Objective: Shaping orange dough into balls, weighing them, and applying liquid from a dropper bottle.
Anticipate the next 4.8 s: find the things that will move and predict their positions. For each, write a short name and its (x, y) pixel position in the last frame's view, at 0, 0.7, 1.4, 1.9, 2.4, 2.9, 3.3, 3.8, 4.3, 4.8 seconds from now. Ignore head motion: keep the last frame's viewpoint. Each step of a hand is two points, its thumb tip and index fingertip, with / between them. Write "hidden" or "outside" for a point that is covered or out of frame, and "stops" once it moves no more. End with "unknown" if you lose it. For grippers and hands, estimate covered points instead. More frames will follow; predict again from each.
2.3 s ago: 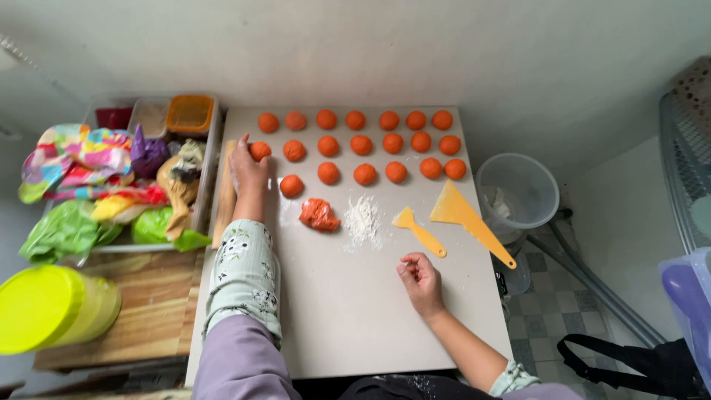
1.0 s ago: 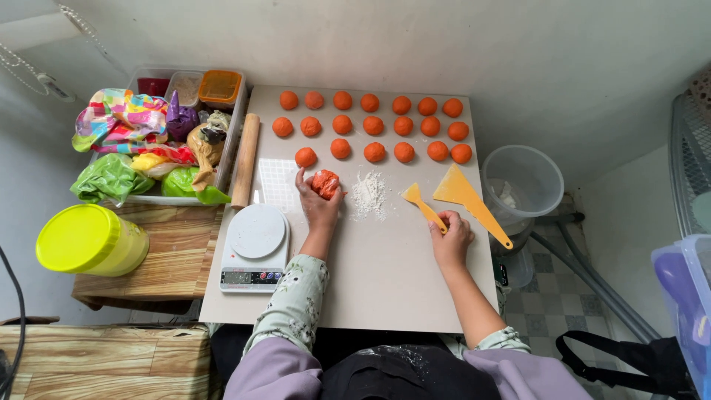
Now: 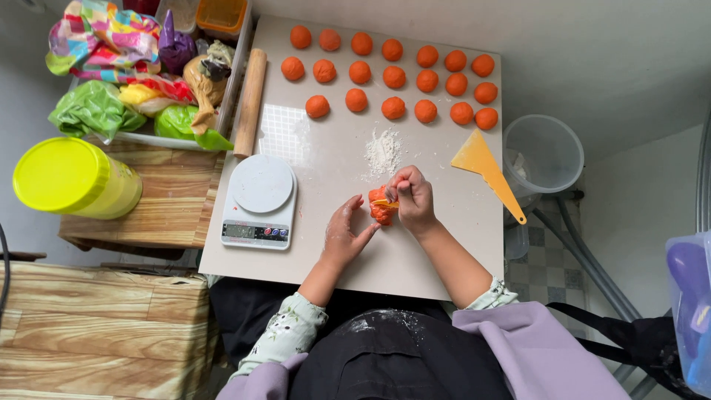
small yellow scraper: (386, 202) (380, 204) (374, 205) (378, 226) (417, 209) (374, 198) (369, 205) (422, 211) (446, 224) (435, 227)
rough orange dough lump: (380, 204) (379, 202) (369, 207) (378, 199) (378, 199) (378, 199) (356, 205) (379, 200) stops
orange dough portion: hidden hidden hidden (369, 233) (374, 231) (358, 226) (358, 221) (357, 215) (357, 210) (259, 185)
left hand: (380, 228)/(360, 195) (388, 229)/(365, 200) (367, 230)/(366, 220) (379, 239)/(369, 220) (392, 245)/(368, 209) (371, 232)/(357, 214) (373, 223)/(352, 189) (370, 216)/(366, 200) (360, 214)/(356, 195) (267, 192)/(258, 175)
right hand: (404, 186)/(394, 187) (404, 196)/(394, 204) (390, 194)/(384, 201) (412, 207)/(398, 211) (470, 192)/(447, 199) (388, 186)/(381, 197) (401, 181)/(383, 192) (481, 191)/(458, 197) (501, 201)/(481, 207) (476, 196)/(465, 204)

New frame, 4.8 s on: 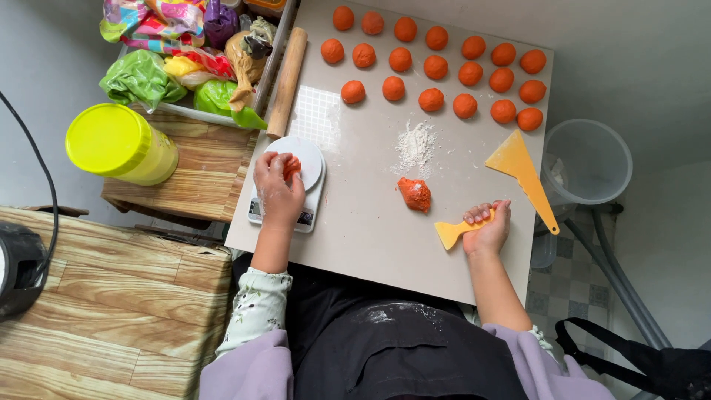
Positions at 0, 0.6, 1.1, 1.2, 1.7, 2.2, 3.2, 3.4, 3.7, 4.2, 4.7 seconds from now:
small yellow scraper: (462, 228) (462, 228) (416, 172) (410, 178) (395, 186) (433, 207) (435, 238) (439, 209) (410, 189) (401, 189) (410, 209)
left hand: (297, 175)/(290, 158) (377, 228)/(374, 200) (377, 190)/(374, 169) (381, 193)/(379, 173) (393, 201)/(392, 185) (286, 168)/(279, 167) (376, 233)/(371, 208) (376, 232)/(370, 209) (376, 232)/(370, 209) (383, 214)/(378, 195) (395, 230)/(381, 216)
right hand: (510, 200)/(496, 207) (512, 201)/(493, 209) (456, 141)/(438, 160) (443, 145)/(428, 161) (414, 159)/(400, 179) (484, 176)/(469, 194) (481, 200)/(466, 221) (491, 187)/(468, 200) (437, 157)/(425, 170) (422, 163)/(410, 180) (450, 179)/(439, 195)

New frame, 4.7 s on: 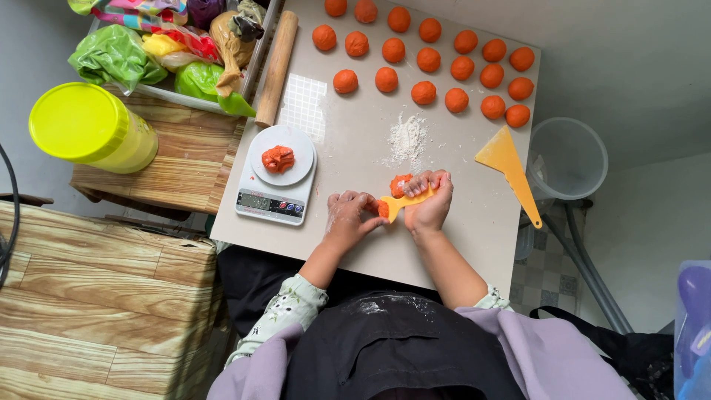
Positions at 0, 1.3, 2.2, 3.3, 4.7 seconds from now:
small yellow scraper: (405, 201) (395, 223) (390, 233) (396, 207) (418, 225)
left hand: (389, 222)/(375, 208) (275, 163)/(272, 153) (223, 185)/(209, 166) (382, 208)/(375, 203) (214, 164)/(201, 144)
right hand: (446, 172)/(435, 188) (429, 190)/(419, 208) (414, 207)/(407, 226) (438, 176)/(428, 197) (456, 200)/(443, 220)

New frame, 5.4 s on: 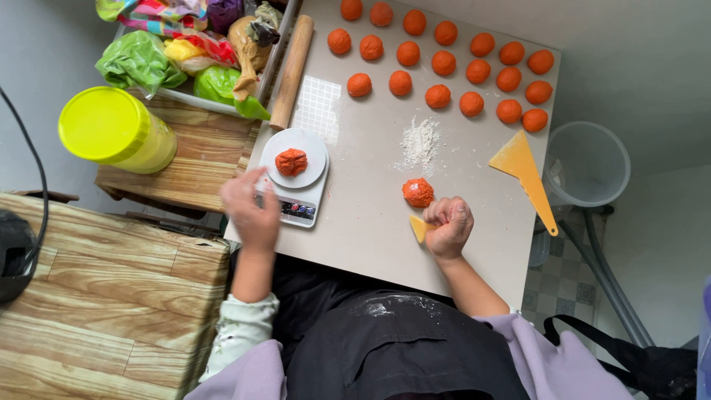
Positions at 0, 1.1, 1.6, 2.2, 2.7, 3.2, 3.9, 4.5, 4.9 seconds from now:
small yellow scraper: (421, 228) (405, 203) (429, 215) (440, 227) (442, 227) (438, 227) (416, 218) (396, 210) (426, 215)
left hand: (267, 186)/(263, 171) (397, 217)/(392, 204) (314, 177)/(310, 174) (267, 170)/(258, 159) (245, 174)/(242, 165) (345, 219)/(348, 214) (373, 223)/(373, 218) (385, 212)/(380, 193) (337, 192)/(339, 189)
right hand: (464, 201)/(449, 221) (453, 172)/(439, 190) (481, 180)/(468, 200) (492, 193)/(479, 212) (492, 191)/(480, 213) (488, 191)/(477, 213) (415, 160)/(410, 176) (447, 183)/(425, 202) (485, 188)/(460, 204)

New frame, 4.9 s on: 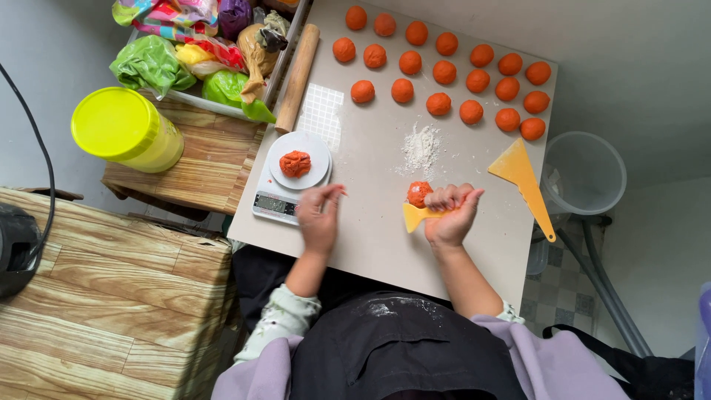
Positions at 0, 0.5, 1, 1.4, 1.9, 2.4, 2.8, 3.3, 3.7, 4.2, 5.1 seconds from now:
small yellow scraper: (424, 214) (441, 225) (482, 222) (480, 230) (480, 237) (486, 229) (483, 201) (478, 203) (474, 203) (465, 170) (454, 166)
rough orange dough lump: (419, 193) (419, 193) (419, 193) (419, 193) (404, 170) (367, 132) (360, 132) stops
orange dough portion: (294, 164) (294, 164) (294, 164) (294, 164) (294, 164) (294, 164) (297, 160) (232, 171) (248, 184) (286, 192) (370, 196)
left hand: (338, 190)/(340, 187) (288, 171)/(283, 154) (232, 181)/(237, 171) (416, 223)/(398, 178) (412, 177)/(399, 165) (380, 165)/(361, 126) (309, 163)/(295, 144) (216, 158)/(229, 156) (259, 183)/(252, 181) (297, 187)/(286, 163) (366, 190)/(367, 185)
right hand: (483, 189)/(458, 204) (501, 200)/(476, 216) (544, 198)/(519, 215) (535, 200)/(514, 218) (533, 206)/(516, 226) (542, 208)/(522, 222) (536, 198)/(519, 198) (532, 196)/(514, 199) (526, 188)/(509, 195) (517, 165)/(498, 164) (492, 164)/(486, 161)

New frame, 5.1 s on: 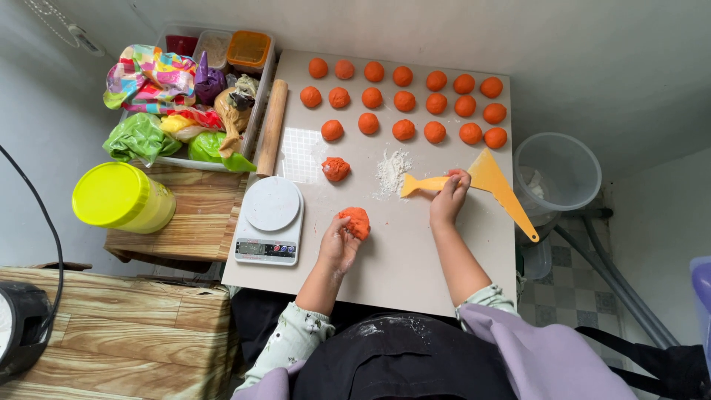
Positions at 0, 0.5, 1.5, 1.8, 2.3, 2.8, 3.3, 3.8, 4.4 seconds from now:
small yellow scraper: (429, 183) (422, 189) (447, 191) stops
orange dough portion: (354, 223) (365, 207) (382, 220) (388, 212) (393, 214) (388, 214) (382, 213) (377, 212) (363, 241)
left hand: (350, 218)/(350, 213) (344, 194)/(361, 191) (352, 197)/(387, 208) (389, 212)/(394, 207) (412, 239)/(378, 201) (385, 221)/(381, 231) (353, 216)/(350, 231) (377, 215)/(371, 195) (354, 218)/(365, 244)
right hand: (462, 175)/(457, 173) (461, 179)/(446, 179) (430, 204)/(443, 195) (394, 201)/(385, 209) (403, 186)/(395, 213) (420, 206)/(395, 202) (395, 213)/(379, 206) (379, 222)/(377, 208) (373, 237)/(374, 231)

